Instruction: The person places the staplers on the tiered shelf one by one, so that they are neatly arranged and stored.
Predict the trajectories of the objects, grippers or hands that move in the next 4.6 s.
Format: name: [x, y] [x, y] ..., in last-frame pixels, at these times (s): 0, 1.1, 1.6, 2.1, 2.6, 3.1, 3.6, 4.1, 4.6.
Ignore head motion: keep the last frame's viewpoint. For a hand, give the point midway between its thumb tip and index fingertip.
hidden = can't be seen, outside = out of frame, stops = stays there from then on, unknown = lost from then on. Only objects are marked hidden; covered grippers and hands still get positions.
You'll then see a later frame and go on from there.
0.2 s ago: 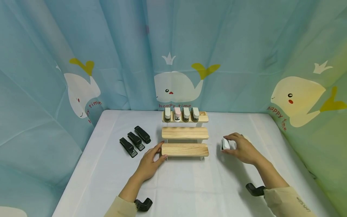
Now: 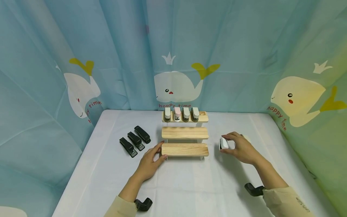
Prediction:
white mini stapler: [223, 144] [215, 139] [209, 137] [202, 138] [196, 139] [190, 138] [185, 137] [183, 136] [180, 134]
right hand: [228, 143] [219, 138] [213, 136] [207, 136] [200, 137] [195, 138] [190, 137] [187, 135] [184, 133]

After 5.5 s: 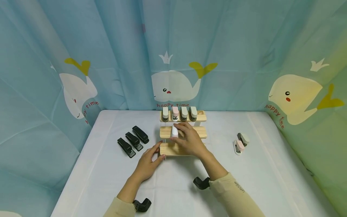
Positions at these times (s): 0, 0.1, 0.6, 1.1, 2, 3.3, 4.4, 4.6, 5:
right hand: [179, 131] [179, 131] [179, 131] [179, 132] [185, 134] [205, 136] [222, 139] [224, 140] [230, 140]

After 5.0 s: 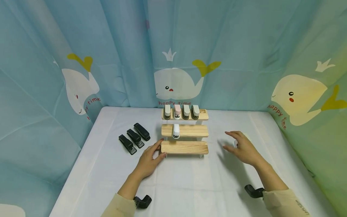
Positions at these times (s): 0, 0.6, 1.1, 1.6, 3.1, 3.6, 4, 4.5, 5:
pink mini stapler: [240, 145] [240, 145] [240, 145] [240, 145] [238, 145] [237, 144] [235, 143] [231, 141] [225, 138]
right hand: [232, 139] [237, 140] [243, 142] [245, 142] [244, 145] [242, 144] [240, 143] [234, 141] [229, 138]

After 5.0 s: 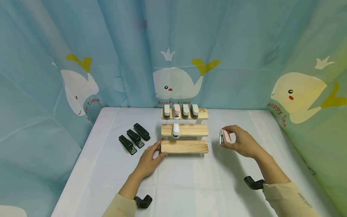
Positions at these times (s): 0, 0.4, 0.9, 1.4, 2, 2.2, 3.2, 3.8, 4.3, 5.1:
pink mini stapler: [225, 137] [220, 136] [213, 134] [207, 133] [201, 133] [199, 133] [191, 132] [188, 130] stops
right hand: [229, 137] [224, 136] [217, 134] [211, 134] [204, 134] [202, 133] [194, 132] [191, 130] stops

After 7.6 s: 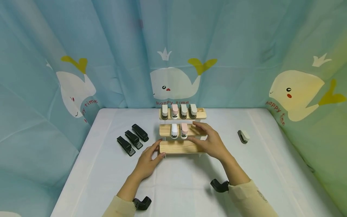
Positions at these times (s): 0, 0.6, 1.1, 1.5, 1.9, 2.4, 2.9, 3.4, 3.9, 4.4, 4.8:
right hand: [197, 130] [207, 130] [213, 131] [219, 131] [224, 132] [232, 132] [238, 133] [244, 134] [247, 136] stops

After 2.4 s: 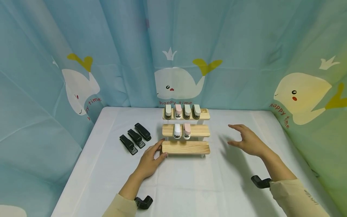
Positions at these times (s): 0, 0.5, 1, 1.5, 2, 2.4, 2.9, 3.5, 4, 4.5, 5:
right hand: [235, 134] [241, 135] [247, 136] [251, 138] [254, 138] [253, 139] [252, 138] [252, 137] [251, 138] [250, 138] [248, 137]

